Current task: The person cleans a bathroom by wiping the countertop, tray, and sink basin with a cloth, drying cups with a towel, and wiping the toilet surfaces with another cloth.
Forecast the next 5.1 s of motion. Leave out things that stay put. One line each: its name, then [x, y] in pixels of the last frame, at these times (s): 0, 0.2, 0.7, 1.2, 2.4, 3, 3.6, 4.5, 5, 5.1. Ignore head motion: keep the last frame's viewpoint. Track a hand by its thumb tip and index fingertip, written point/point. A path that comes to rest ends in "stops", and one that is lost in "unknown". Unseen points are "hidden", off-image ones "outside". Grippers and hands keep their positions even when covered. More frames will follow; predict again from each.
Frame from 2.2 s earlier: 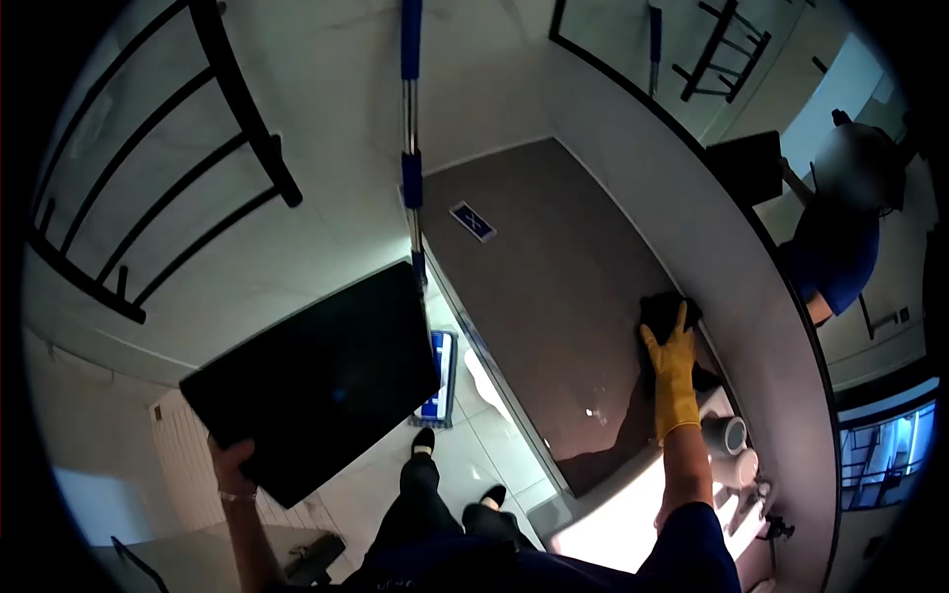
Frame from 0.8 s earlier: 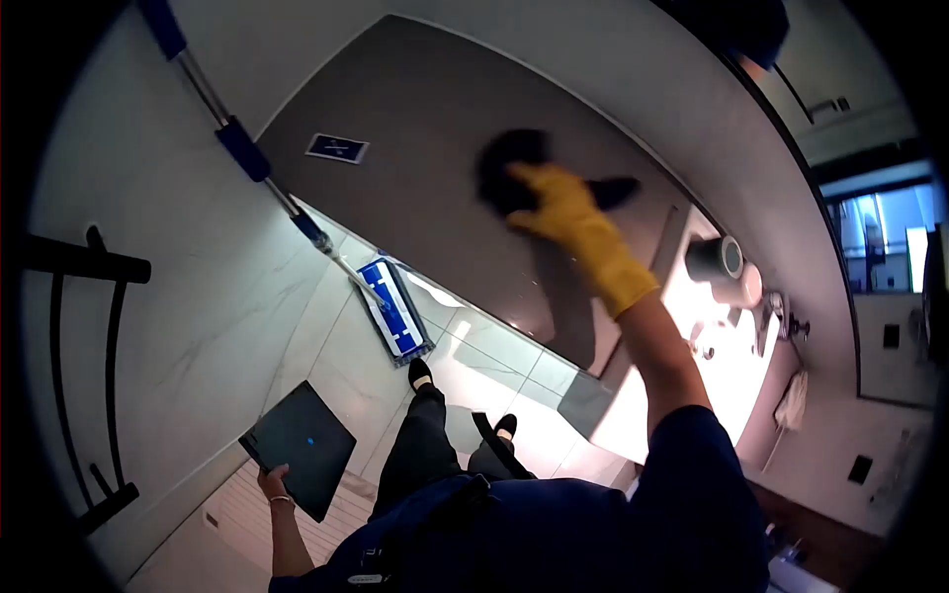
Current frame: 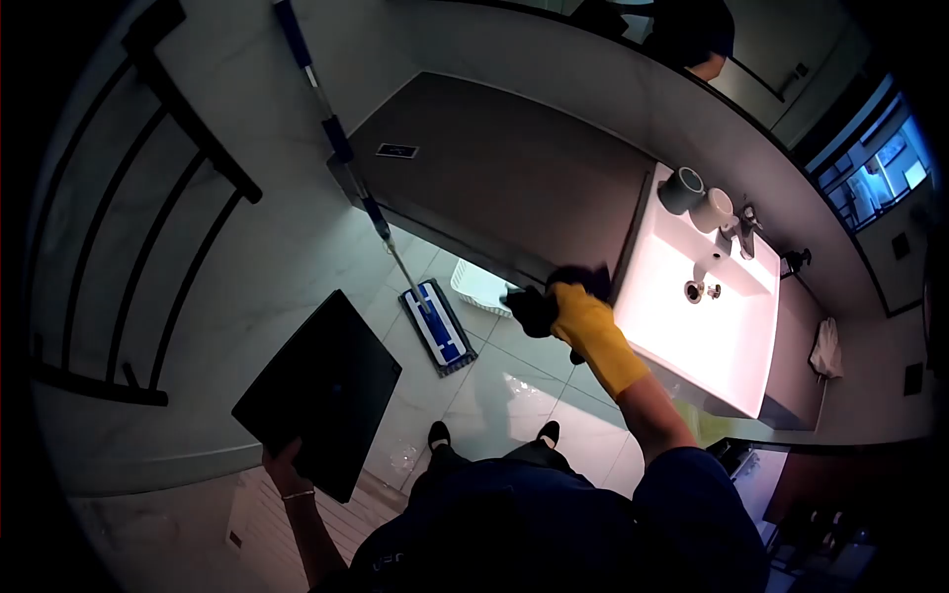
black rectangular tray: [320, 393] [275, 396] [284, 407] [334, 319] [544, 180] [544, 180] [544, 180] [539, 178] [418, 177] [377, 173]
dark purple cloth: [552, 304] [538, 354] [512, 265] [548, 283] [418, 121] [367, 141] [553, 293] [624, 227] [360, 103] [430, 40]
small blue and white packet: [396, 151] [396, 151] [396, 151] [396, 151] [408, 164] [351, 152] [431, 149] [429, 161] stops
left hand: [297, 442]/[280, 421] [264, 443]/[252, 425] [289, 452]/[282, 440] [323, 386]/[312, 373] [403, 171]/[408, 157] [345, 153]/[346, 140] [422, 147]/[409, 133] [521, 209]/[526, 196] [357, 255]/[364, 239] [329, 263]/[330, 260]
right hand: [558, 326]/[555, 294] [547, 346]/[552, 302] [497, 275]/[494, 274] [549, 298]/[543, 300] [433, 129]/[442, 97] [361, 165]/[357, 141] [580, 291]/[575, 271] [596, 251]/[651, 214] [356, 158]/[365, 92] [417, 70]/[469, 30]

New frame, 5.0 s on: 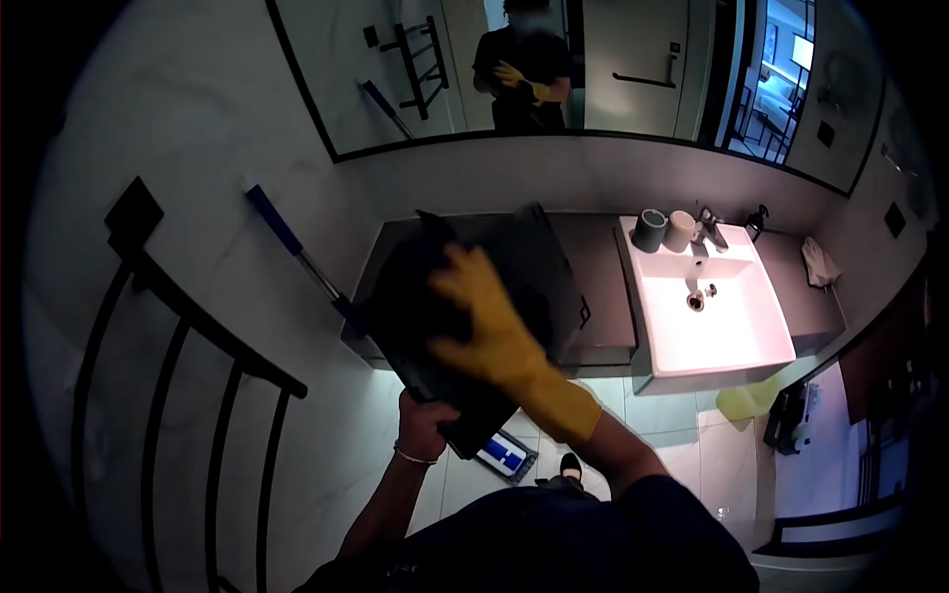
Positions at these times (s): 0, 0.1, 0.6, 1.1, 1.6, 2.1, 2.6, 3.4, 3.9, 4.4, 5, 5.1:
black rectangular tray: [467, 329] [432, 339] [407, 248] [482, 223] [473, 341] [500, 369] [490, 313] [402, 321] [474, 227] [492, 254] [439, 246] [439, 246]
dark purple cloth: [430, 289] [463, 215] [509, 297] [585, 282] [558, 397] [624, 363] [492, 355] [496, 257] [520, 330] [608, 214] [585, 282] [580, 279]
left hand: [455, 415]/[458, 399] [436, 431]/[438, 429] [409, 357]/[402, 354] [368, 336]/[422, 330] [413, 325]/[457, 325] [424, 363]/[445, 359] [393, 301]/[436, 290] [386, 394]/[385, 367] [461, 295]/[448, 285] [452, 312]/[454, 299] [391, 228]/[394, 232] [391, 217]/[387, 224]
right hand: [441, 338]/[437, 280] [466, 246]/[491, 196] [516, 294]/[512, 286] [562, 267]/[573, 240] [544, 405]/[544, 363] [624, 368]/[629, 325] [527, 397]/[506, 373] [481, 217]/[512, 194] [522, 356]/[520, 308] [601, 183]/[582, 182] [583, 246]/[603, 244] [579, 249]/[601, 244]

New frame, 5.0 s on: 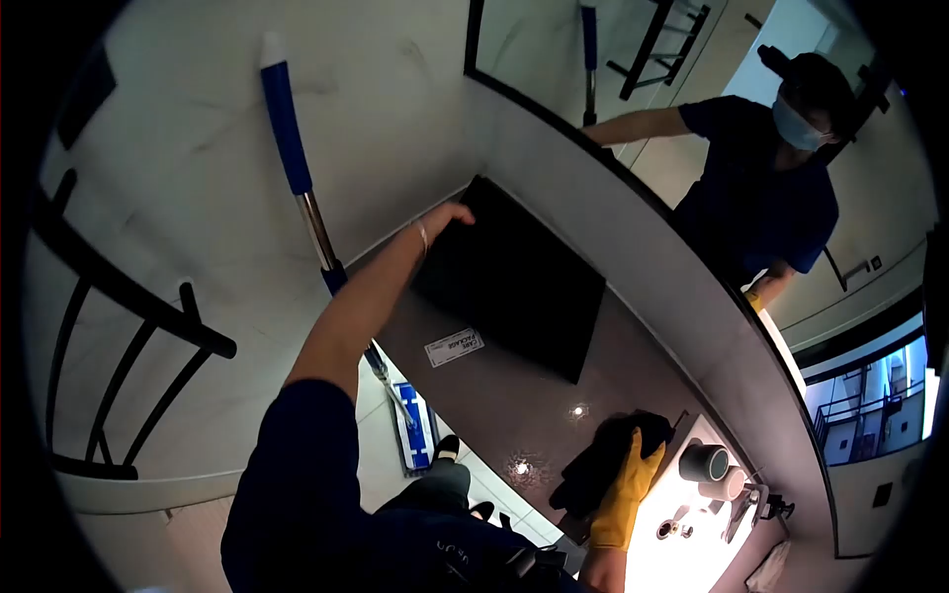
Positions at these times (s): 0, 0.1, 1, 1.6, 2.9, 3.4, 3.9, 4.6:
black rectangular tray: [512, 279] [514, 269] [503, 259] [506, 262] [502, 260] [501, 249] [512, 255] [512, 255]
dark purple cloth: [605, 460] [604, 457] [628, 430] [628, 430] [628, 430] [628, 430] [616, 445] [571, 531]
small blue and white packet: [454, 347] [454, 347] [449, 292] [492, 239] [489, 279] [485, 255] [489, 255] hidden
left hand: [472, 216]/[474, 221] [487, 194]/[479, 193] [449, 295]/[455, 278] [484, 254]/[487, 242] [497, 276]/[485, 273] [481, 268]/[484, 260] [481, 260]/[483, 245] [580, 528]/[577, 513]
right hand: [641, 430]/[660, 434] [635, 432]/[659, 436] [552, 325]/[577, 309] [556, 332]/[579, 312] [548, 333]/[572, 313] [541, 314]/[568, 300] [620, 444]/[668, 413] [548, 580]/[558, 560]

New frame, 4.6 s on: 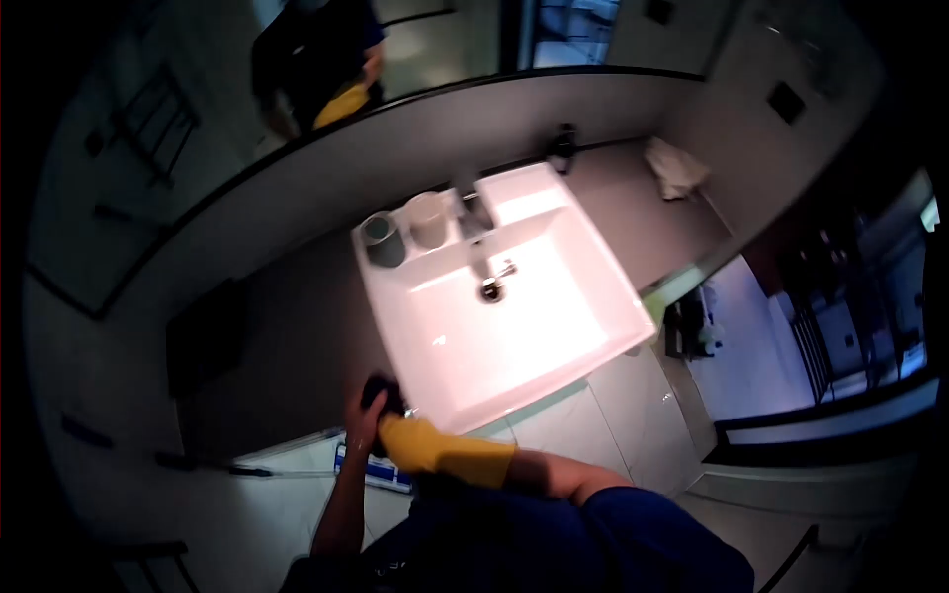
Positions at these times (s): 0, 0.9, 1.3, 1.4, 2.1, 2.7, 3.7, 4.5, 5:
dark purple cloth: [383, 403] [627, 248] [622, 207] [613, 202] [528, 211] [577, 305] stops
metal drain stopper: [507, 268] [507, 268] [510, 265] [509, 263] [498, 271] [508, 272] [519, 261] [487, 283] [496, 283]
left hand: [382, 394]/[377, 388] [452, 182]/[467, 182] [510, 275]/[508, 263] [511, 269]/[507, 255] [480, 261]/[470, 260] [526, 286]/[513, 264] [450, 275]/[454, 277] [395, 498]/[383, 503] [408, 305]/[426, 299]
right hand: [396, 453]/[386, 432] [628, 251]/[634, 219] [636, 190]/[632, 170] [629, 181]/[621, 163] [500, 218]/[479, 192] [504, 257]/[504, 261] [522, 241]/[523, 261] [490, 267]/[489, 272] [498, 289]/[494, 274]

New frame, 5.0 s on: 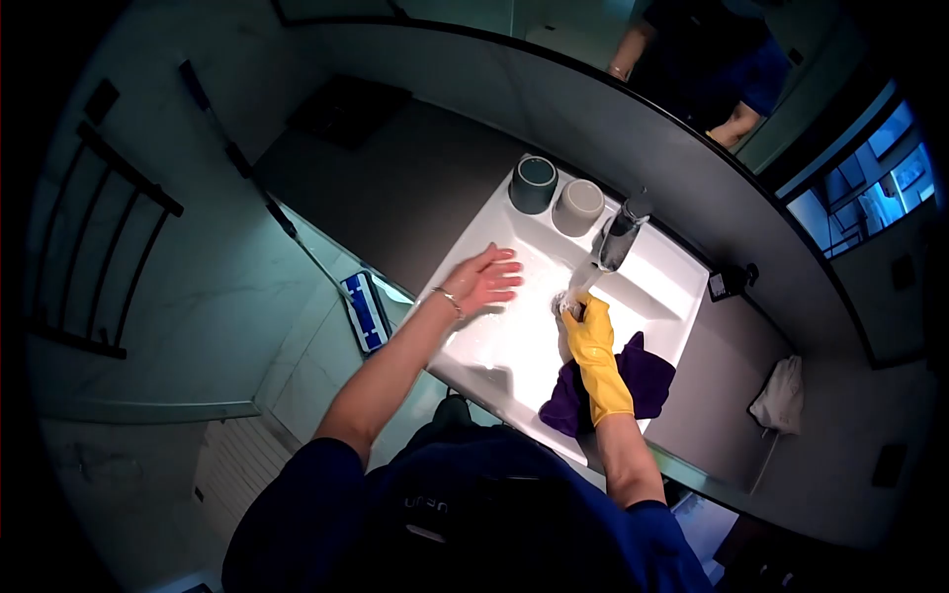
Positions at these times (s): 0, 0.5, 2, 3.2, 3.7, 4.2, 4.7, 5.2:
left hand: [493, 244]/[513, 256] [552, 254]/[567, 265] [326, 378]/[312, 376] [222, 389]/[282, 353] [275, 415]/[344, 374] [233, 457]/[260, 444] [354, 455]/[359, 452] [401, 446]/[402, 443]
right hand: [567, 312]/[578, 299] [583, 323]/[590, 311] [651, 364]/[657, 350] [647, 362]/[650, 348] [337, 430]/[334, 416] [317, 435]/[320, 436] [405, 407]/[410, 408] [465, 415]/[469, 417]

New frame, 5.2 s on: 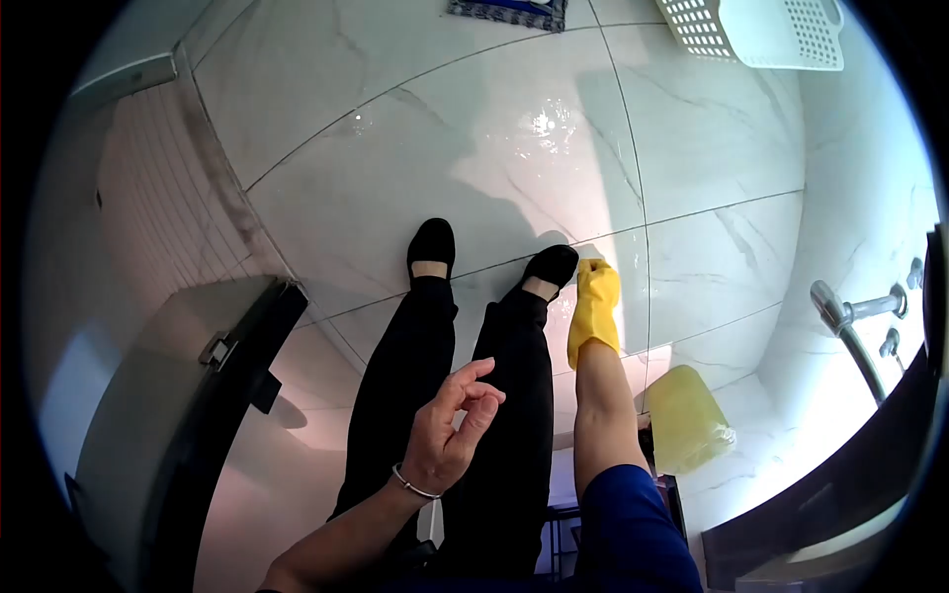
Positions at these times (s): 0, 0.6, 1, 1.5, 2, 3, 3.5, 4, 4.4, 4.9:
left hand: [491, 402]/[489, 367] [534, 373]/[524, 342] [446, 368]/[437, 331] [77, 366]/[52, 292] unknown
right hand: [587, 259]/[587, 264] [641, 281]/[603, 292] [722, 360]/[654, 340] outside unknown

